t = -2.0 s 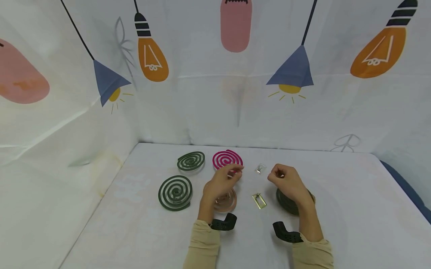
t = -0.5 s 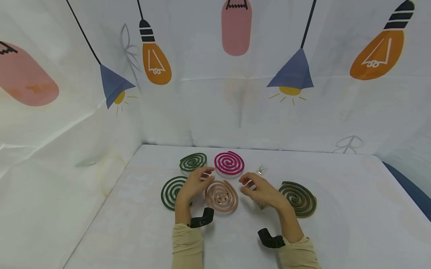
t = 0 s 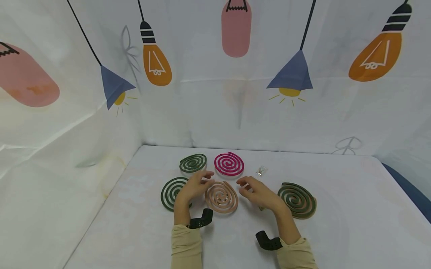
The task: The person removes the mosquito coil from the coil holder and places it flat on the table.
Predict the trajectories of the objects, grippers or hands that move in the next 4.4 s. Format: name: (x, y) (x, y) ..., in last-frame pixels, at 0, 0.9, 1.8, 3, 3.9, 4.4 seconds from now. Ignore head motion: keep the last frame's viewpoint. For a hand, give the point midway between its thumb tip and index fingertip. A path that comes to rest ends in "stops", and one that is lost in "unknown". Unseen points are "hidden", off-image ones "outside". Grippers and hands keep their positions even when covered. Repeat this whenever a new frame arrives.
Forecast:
tan mosquito coil: (222, 198) (222, 198) (222, 198) (225, 192) (234, 189) (238, 188)
left hand: (214, 179) (217, 184) (219, 185) (220, 181) (228, 178) (230, 178)
right hand: (239, 189) (237, 192) (237, 191) (237, 187) (245, 182) (248, 182)

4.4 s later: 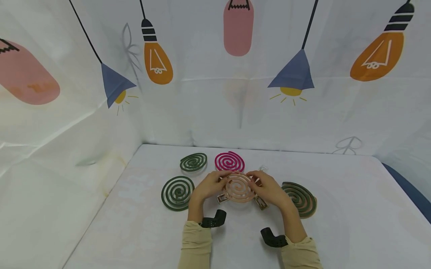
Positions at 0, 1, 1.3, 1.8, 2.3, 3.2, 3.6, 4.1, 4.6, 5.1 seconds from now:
tan mosquito coil: (239, 188) (247, 188) (249, 188) (252, 187) (255, 187) (260, 190) (262, 190) (266, 191) stops
left hand: (231, 177) (239, 178) (240, 179) (243, 178) (246, 178) (251, 181) (252, 182) (257, 184) stops
right hand: (249, 181) (257, 180) (258, 180) (261, 178) (264, 179) (269, 179) (271, 179) (275, 179) stops

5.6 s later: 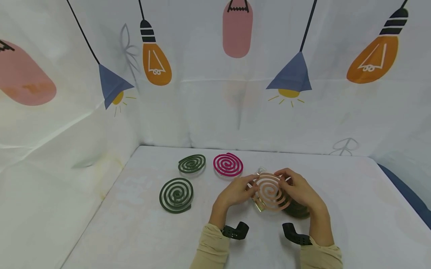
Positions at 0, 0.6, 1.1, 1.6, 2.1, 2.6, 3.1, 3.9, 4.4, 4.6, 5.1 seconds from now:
tan mosquito coil: (271, 192) (276, 190) (281, 189) (285, 190) (289, 192) (291, 194) (293, 196) (296, 199) stops
left hand: (262, 185) (265, 183) (266, 181) (271, 183) (274, 185) (276, 189) (277, 192) stops
right hand: (279, 180) (283, 178) (289, 177) (292, 176) (296, 177) (297, 180) (298, 183) (299, 186) (298, 188) (299, 187) (298, 182)

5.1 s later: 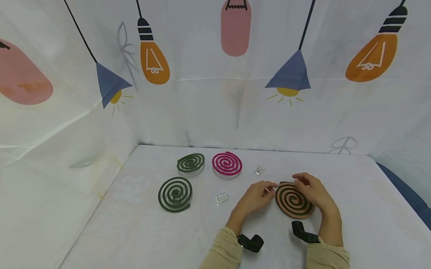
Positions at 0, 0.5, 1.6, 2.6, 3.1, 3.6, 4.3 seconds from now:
left hand: (279, 192) (276, 189) (268, 184) (247, 171) (232, 165) (218, 161) (213, 163)
right hand: (297, 181) (294, 179) (283, 175) (276, 174) (274, 175) (270, 175) (263, 173)

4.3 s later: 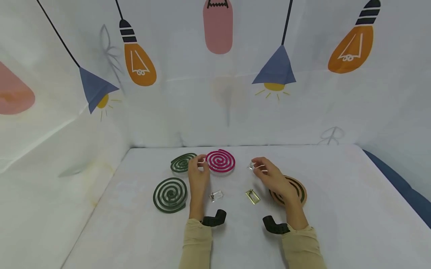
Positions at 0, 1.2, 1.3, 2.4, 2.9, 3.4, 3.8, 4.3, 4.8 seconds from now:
right hand: (254, 168) (243, 165) (242, 165) (235, 161) (234, 159) (233, 158) (235, 157) (241, 157) (242, 161)

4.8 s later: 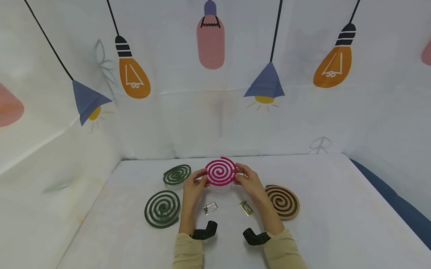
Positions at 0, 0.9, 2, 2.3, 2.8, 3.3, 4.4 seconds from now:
pink mosquito coil: (221, 172) (227, 174) (237, 178) (240, 179) (242, 179) (244, 180) (250, 183)
left hand: (206, 176) (213, 175) (221, 178) (225, 178) (227, 178) (228, 178) (236, 182)
right hand: (236, 171) (245, 171) (253, 173) (257, 173) (258, 173) (259, 173) (265, 175)

